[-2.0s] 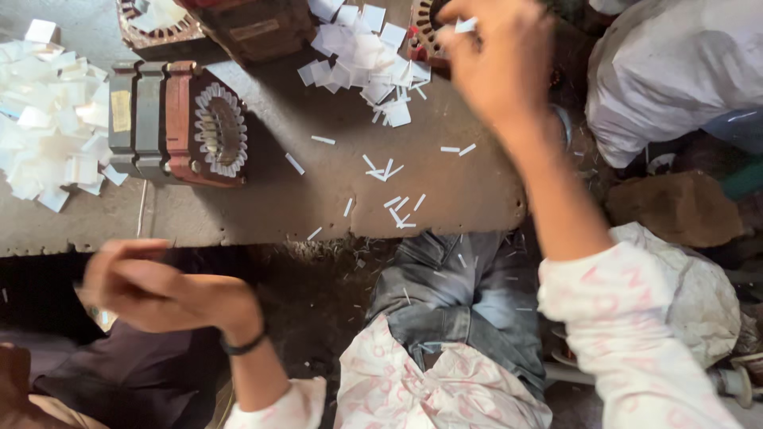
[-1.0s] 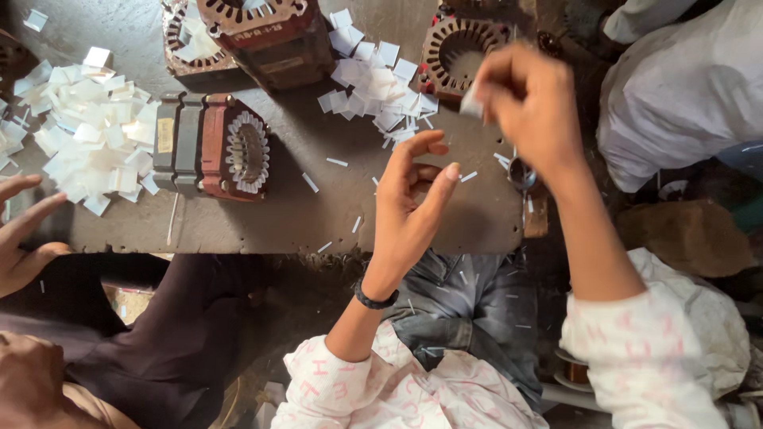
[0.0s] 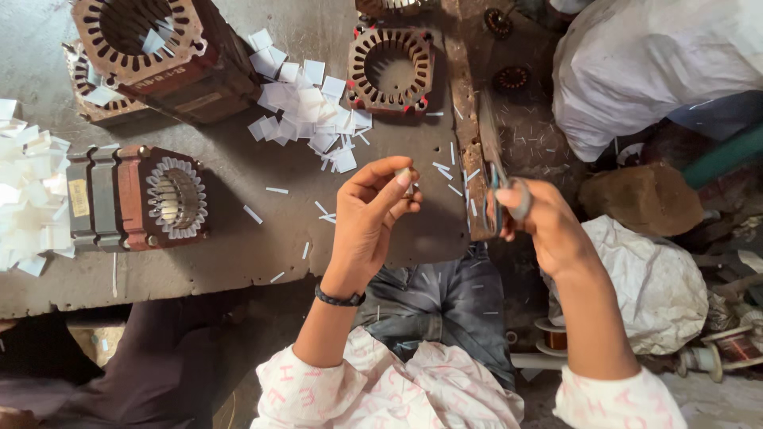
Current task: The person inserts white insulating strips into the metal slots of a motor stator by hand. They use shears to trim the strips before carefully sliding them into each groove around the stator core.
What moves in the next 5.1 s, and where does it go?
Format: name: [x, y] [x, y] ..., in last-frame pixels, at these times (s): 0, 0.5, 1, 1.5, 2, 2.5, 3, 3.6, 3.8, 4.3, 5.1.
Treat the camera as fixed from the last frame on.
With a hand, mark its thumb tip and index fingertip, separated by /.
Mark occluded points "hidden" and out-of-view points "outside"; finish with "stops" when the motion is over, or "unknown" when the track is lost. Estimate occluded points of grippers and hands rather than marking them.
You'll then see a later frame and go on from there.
large metal shears: [496, 179] [449, 245] [441, 254] [437, 258] [439, 257] [446, 253] [435, 255] [434, 259] [435, 258] [482, 160] [462, 122]
white insulating piece: [408, 184] [399, 166] [398, 163] [411, 179] [409, 184] [393, 175] [389, 173] [405, 181] [404, 185] [390, 189] [437, 219]
left hand: [402, 176]/[407, 162] [394, 162]/[399, 140] [389, 161]/[393, 139] [408, 176]/[412, 156] [412, 182]/[415, 164] [390, 172]/[389, 161] [385, 172]/[388, 157] [403, 182]/[407, 161] [408, 185]/[410, 166] [383, 189]/[377, 165] [421, 226]/[426, 216]
right hand: [493, 195]/[488, 207] [451, 323]/[444, 307] [430, 320]/[442, 317] [421, 312]/[440, 312] [425, 304]/[438, 314] [429, 305]/[443, 310] [428, 320]/[437, 312] [426, 318]/[434, 311] [421, 308]/[434, 314] [461, 224]/[472, 224] [440, 216]/[448, 210]

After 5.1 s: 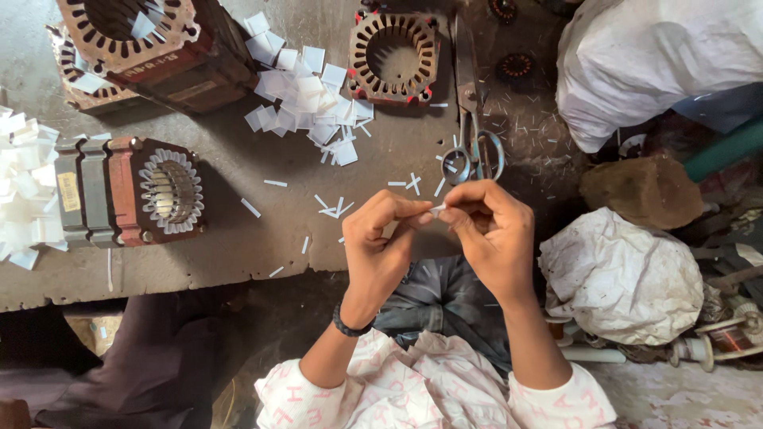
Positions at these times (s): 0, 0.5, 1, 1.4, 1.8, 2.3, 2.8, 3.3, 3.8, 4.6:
thin red stator core: [393, 57] [393, 57] [393, 57] [387, 22] [376, 117] [336, 176] [337, 170] [333, 170] [335, 171] [344, 201]
white insulating piece: [436, 210] [436, 227] [457, 210] [480, 245] [465, 279] [372, 212] [358, 187] [362, 188] [354, 192] hidden
left hand: [420, 217]/[424, 207] [424, 227]/[430, 227] [417, 152]/[402, 118] [431, 55]/[410, 42] [349, 134]/[374, 129] [298, 189]/[326, 191] [301, 183]/[333, 190] [290, 180]/[328, 187] [296, 181]/[331, 187] [293, 271]/[279, 231]
right hand: [440, 206]/[448, 200] [443, 216]/[443, 211] [463, 212]/[465, 201] [491, 247]/[483, 237] [473, 275]/[466, 270] [382, 213]/[385, 204] [367, 189]/[367, 179] [362, 194]/[365, 177] [358, 178]/[372, 163] [400, 224]/[400, 187]

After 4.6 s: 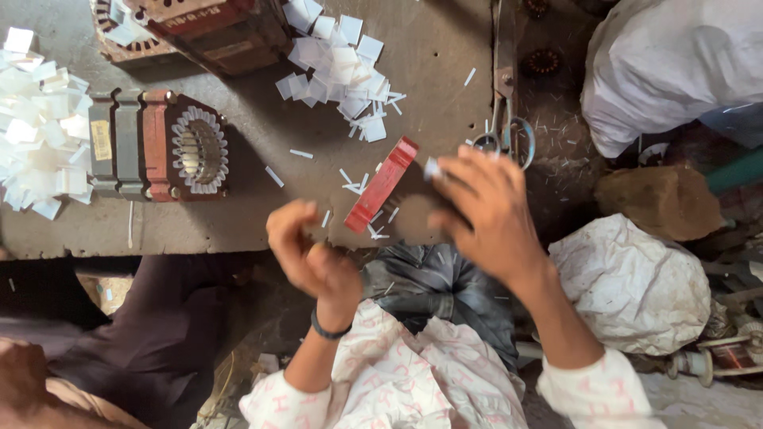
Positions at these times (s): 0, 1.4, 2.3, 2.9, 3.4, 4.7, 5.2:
thin red stator core: [383, 186] [383, 186] [374, 157] [372, 157] [380, 182] stops
white insulating piece: [433, 169] [426, 234] [393, 178] [393, 179] hidden hidden hidden
left hand: [329, 246]/[314, 206] [381, 243]/[382, 248] [335, 194]/[367, 176] [329, 196]/[363, 175] [344, 225]/[369, 190] [309, 256]/[303, 227] [447, 248]/[440, 225]
right hand: [432, 213]/[437, 176] [437, 232]/[433, 220] [400, 182]/[403, 174] [398, 181]/[406, 170] [417, 139]/[428, 130] [436, 231]/[447, 225] [460, 213]/[464, 206]

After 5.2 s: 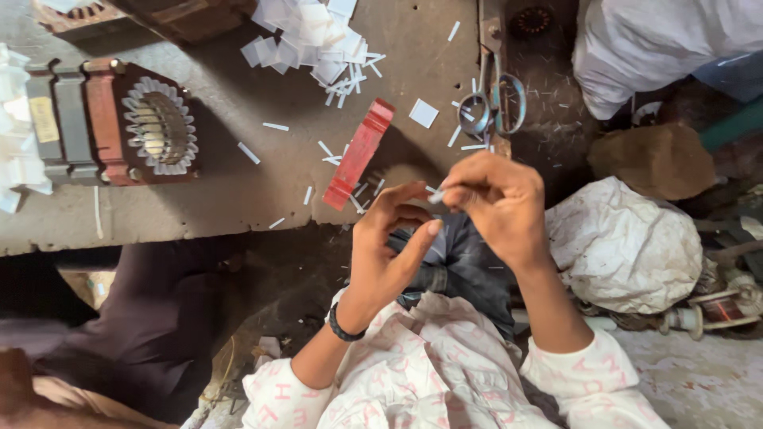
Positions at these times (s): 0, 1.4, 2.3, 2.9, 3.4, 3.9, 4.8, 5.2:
thin red stator core: [359, 155] [369, 128] [365, 134] [369, 147] [369, 147] [369, 147] [372, 104] [377, 104]
white insulating piece: [436, 195] [379, 170] [367, 158] hidden hidden hidden hidden hidden
white insulating piece: [423, 113] [423, 113] [423, 113] [420, 180] [432, 237] [410, 244] [390, 138] [397, 138]
left hand: [433, 222]/[424, 198] [367, 122]/[346, 86] [341, 127]/[345, 115] [338, 149]/[315, 128] [421, 241]/[424, 232] [401, 246]/[407, 243] [341, 117]/[354, 138] [352, 121]/[357, 133]
right hand: [445, 184]/[449, 177] [391, 173]/[392, 165] [374, 156]/[390, 145] [417, 215]/[426, 187] [435, 232]/[441, 221] [426, 239]/[420, 232] [401, 141]/[407, 132] [400, 149]/[406, 129]

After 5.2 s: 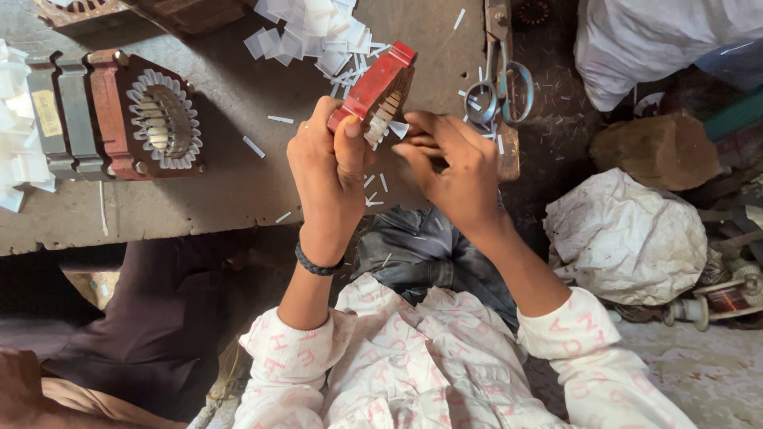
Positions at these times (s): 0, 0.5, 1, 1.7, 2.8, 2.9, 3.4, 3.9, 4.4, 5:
thin red stator core: [378, 93] [373, 92] [363, 148] [362, 142] [367, 138] [367, 138] [367, 138] [367, 138] [367, 138] [387, 115]
white insulating piece: [398, 129] [384, 122] hidden hidden hidden hidden hidden hidden hidden hidden
white insulating piece: hidden hidden hidden [421, 117] [417, 198] [414, 196] [441, 222] [435, 239] [425, 235] [398, 153]
white insulating piece: hidden hidden hidden [428, 105] [437, 85] stops
left hand: [353, 110]/[358, 123] [349, 125]/[355, 127] [342, 197]/[354, 165] [330, 182]/[352, 165] [325, 235]/[309, 214] [355, 236]/[344, 221] [436, 231]/[431, 220] [426, 244]/[433, 240] [396, 232]/[399, 231] [380, 137]/[351, 151]
right hand: [401, 140]/[408, 119] [397, 106]/[430, 87] [373, 84]/[345, 60] [445, 140]/[421, 123] [409, 205]/[412, 194] [414, 207]/[414, 199] [446, 214]/[450, 207] [450, 231]/[443, 229] [443, 225]/[439, 223] [405, 151]/[411, 147]

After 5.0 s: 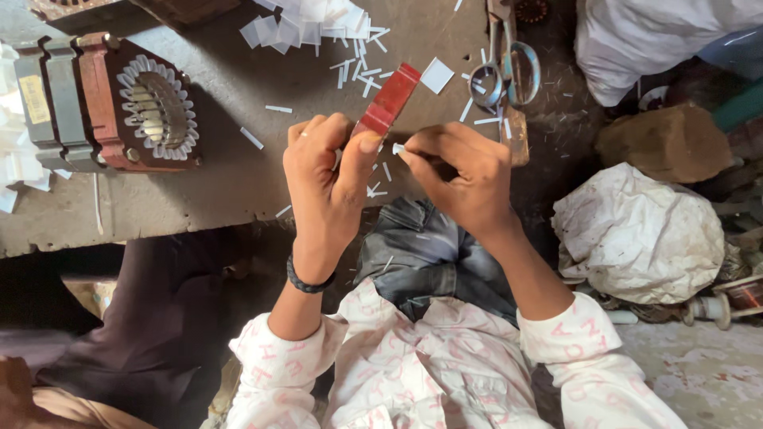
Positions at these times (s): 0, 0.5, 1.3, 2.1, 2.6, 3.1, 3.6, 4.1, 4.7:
thin red stator core: [385, 110] [389, 102] [390, 103] [383, 117] [384, 131] stops
white insulating piece: [436, 75] [436, 75] [436, 75] [421, 159] [452, 216] [444, 232] [448, 224] [411, 177] [384, 168]
left hand: [379, 132]/[351, 148] [383, 115]/[373, 113] [384, 120]/[374, 112] [385, 92]/[361, 148] [425, 212]/[406, 199] [433, 236]/[433, 228] [436, 223]/[434, 215] [405, 105]/[409, 96] [373, 150]/[378, 134]
right hand: [405, 147]/[411, 142] [390, 135]/[396, 124] [387, 135]/[401, 116] [413, 204]/[423, 166] [460, 208]/[461, 196] [464, 220]/[453, 217] [454, 220]/[459, 209] [421, 180]/[428, 174] [384, 176]/[391, 155]

